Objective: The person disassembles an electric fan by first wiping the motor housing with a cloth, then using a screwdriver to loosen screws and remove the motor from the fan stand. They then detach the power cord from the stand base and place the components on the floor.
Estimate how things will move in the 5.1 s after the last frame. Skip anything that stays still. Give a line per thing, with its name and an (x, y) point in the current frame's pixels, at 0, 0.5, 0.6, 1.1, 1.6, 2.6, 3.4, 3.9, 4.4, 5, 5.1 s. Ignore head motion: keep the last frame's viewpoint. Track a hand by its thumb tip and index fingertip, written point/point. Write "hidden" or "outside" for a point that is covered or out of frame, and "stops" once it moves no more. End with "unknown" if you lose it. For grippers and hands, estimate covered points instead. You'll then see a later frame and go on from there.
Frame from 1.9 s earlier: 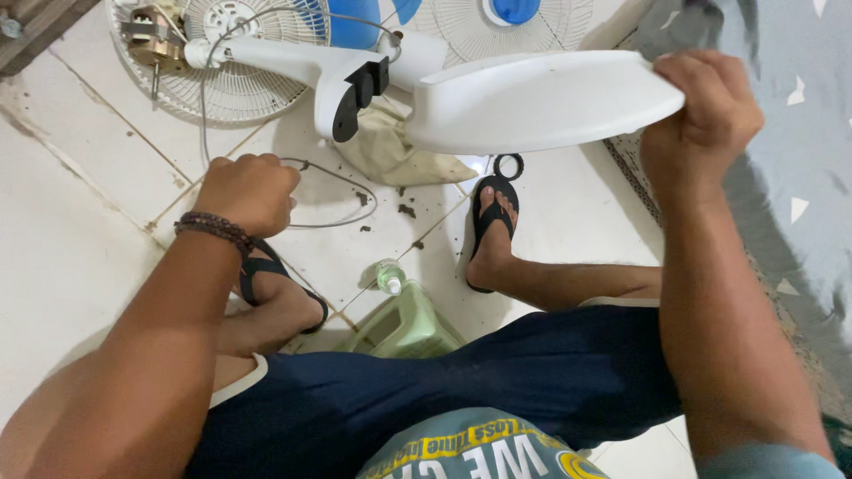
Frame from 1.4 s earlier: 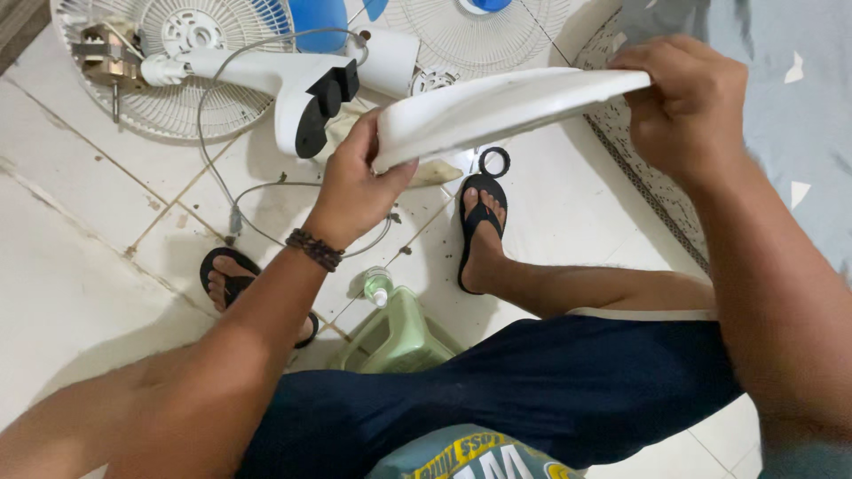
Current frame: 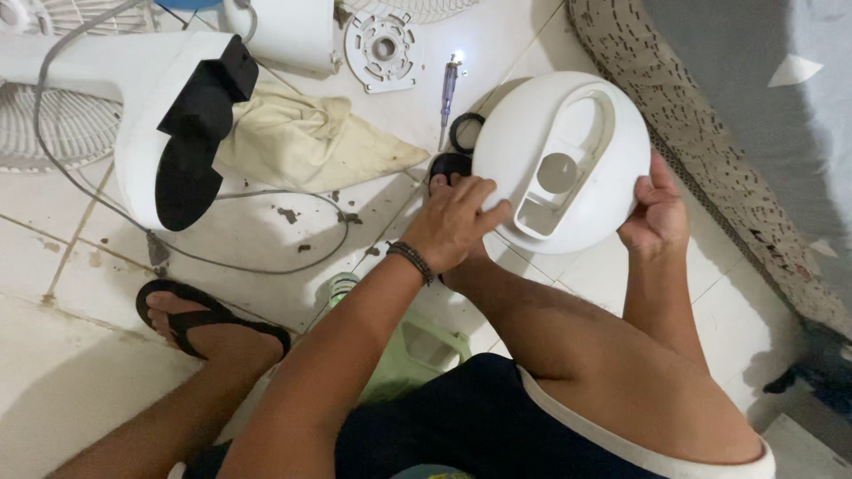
white round fan base: (560, 162) (562, 171) (565, 169) (546, 142) (546, 142) (572, 162) (540, 133) (549, 133) (544, 144) stops
black plastic ring nut: (467, 132) (460, 135) (465, 137) (488, 142) (586, 195) (634, 250) (557, 153) (544, 145) (534, 152) stops
left hand: (470, 223)/(500, 205) (455, 174)/(457, 152) (455, 165)/(455, 148) (467, 171)/(473, 148) (495, 242)/(517, 218) (529, 226)/(539, 224) (478, 183)/(486, 178) (501, 204)/(495, 195) (461, 192)/(456, 203) outside outside
right hand: (642, 178)/(643, 147) (629, 189)/(645, 154) (631, 181)/(643, 149) (626, 145)/(632, 133) (581, 195)/(584, 183) (626, 244)/(625, 239) (568, 152)/(572, 142) (554, 160)/(564, 140) (584, 152)/(592, 137) (665, 79)/(661, 48) (541, 133)/(537, 96)

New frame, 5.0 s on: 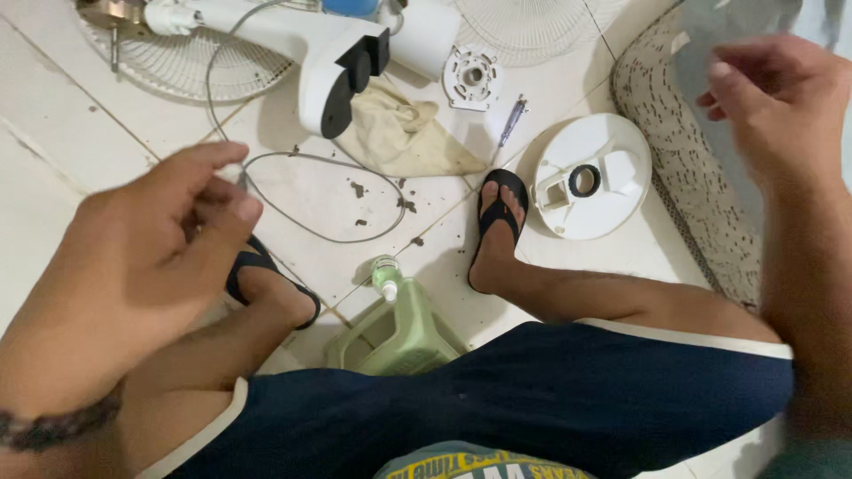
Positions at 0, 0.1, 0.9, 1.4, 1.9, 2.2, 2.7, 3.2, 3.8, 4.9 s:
white fan stand with motor and cord: (300, 47) (300, 47) (334, 63) (318, 46) (305, 54) (309, 58) (366, 54) (331, 62) (231, 189) (242, 180)
left hand: (253, 207)/(238, 156) (222, 185)/(194, 129) (18, 113)/outside outside outside outside (5, 60)/(4, 83) outside outside/(88, 56) outside/(119, 43)
right hand: (723, 73)/(720, 60) (653, 87)/(650, 73) (369, 61)/(356, 73) (341, 51)/(339, 60) (338, 34)/(322, 53) (343, 60)/(328, 72) (422, 112)/(382, 108) (435, 285)/(397, 172) (258, 443)/(312, 238) (340, 397)/(390, 302)

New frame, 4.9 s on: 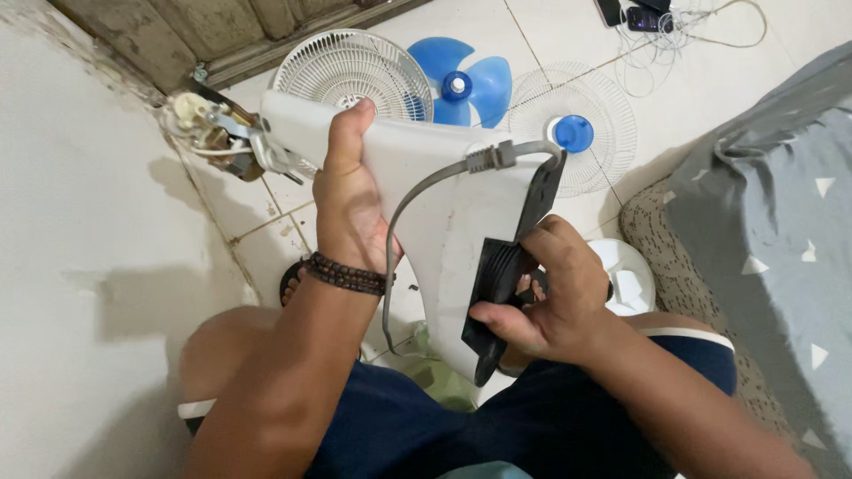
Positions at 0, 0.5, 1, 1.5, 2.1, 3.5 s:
white fan stand with motor and cord: (426, 184) (431, 203) (441, 203) (430, 201) (433, 190) (488, 174)
left hand: (361, 106)/(389, 113) (378, 114)/(412, 120) (397, 131)/(423, 144) (389, 132)/(432, 143) (378, 120)/(416, 125) (438, 128)/(409, 108)
right hand: (473, 305)/(524, 232) (533, 229)/(562, 181) (516, 248)/(544, 185) (521, 229)/(542, 170) (481, 296)/(509, 226) (562, 278)/(513, 224)

